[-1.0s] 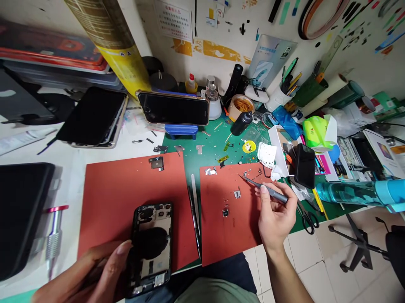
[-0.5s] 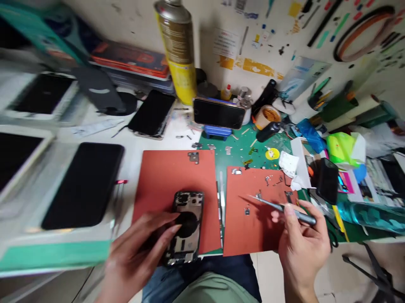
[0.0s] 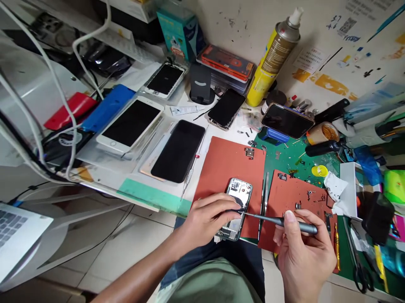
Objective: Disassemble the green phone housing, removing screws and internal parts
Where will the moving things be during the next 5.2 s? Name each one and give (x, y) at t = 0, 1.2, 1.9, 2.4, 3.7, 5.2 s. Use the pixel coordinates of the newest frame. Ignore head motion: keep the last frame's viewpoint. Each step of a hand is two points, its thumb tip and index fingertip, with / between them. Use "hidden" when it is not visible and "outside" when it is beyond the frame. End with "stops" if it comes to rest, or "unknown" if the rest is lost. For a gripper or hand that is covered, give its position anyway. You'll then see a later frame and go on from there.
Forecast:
dark gray precision screwdriver: (283, 221) (281, 226) (293, 214) (263, 186) (238, 174) (239, 175)
left hand: (236, 214)/(241, 211) (234, 212)/(239, 218) (241, 223)/(241, 212) (241, 210)/(235, 203) (238, 210)/(234, 207) (238, 209)/(233, 209)
right hand: (285, 214)/(296, 212) (277, 225)/(294, 218) (281, 213)/(309, 204) (256, 188)/(263, 177) (233, 176)/(237, 171) (237, 174)/(234, 173)

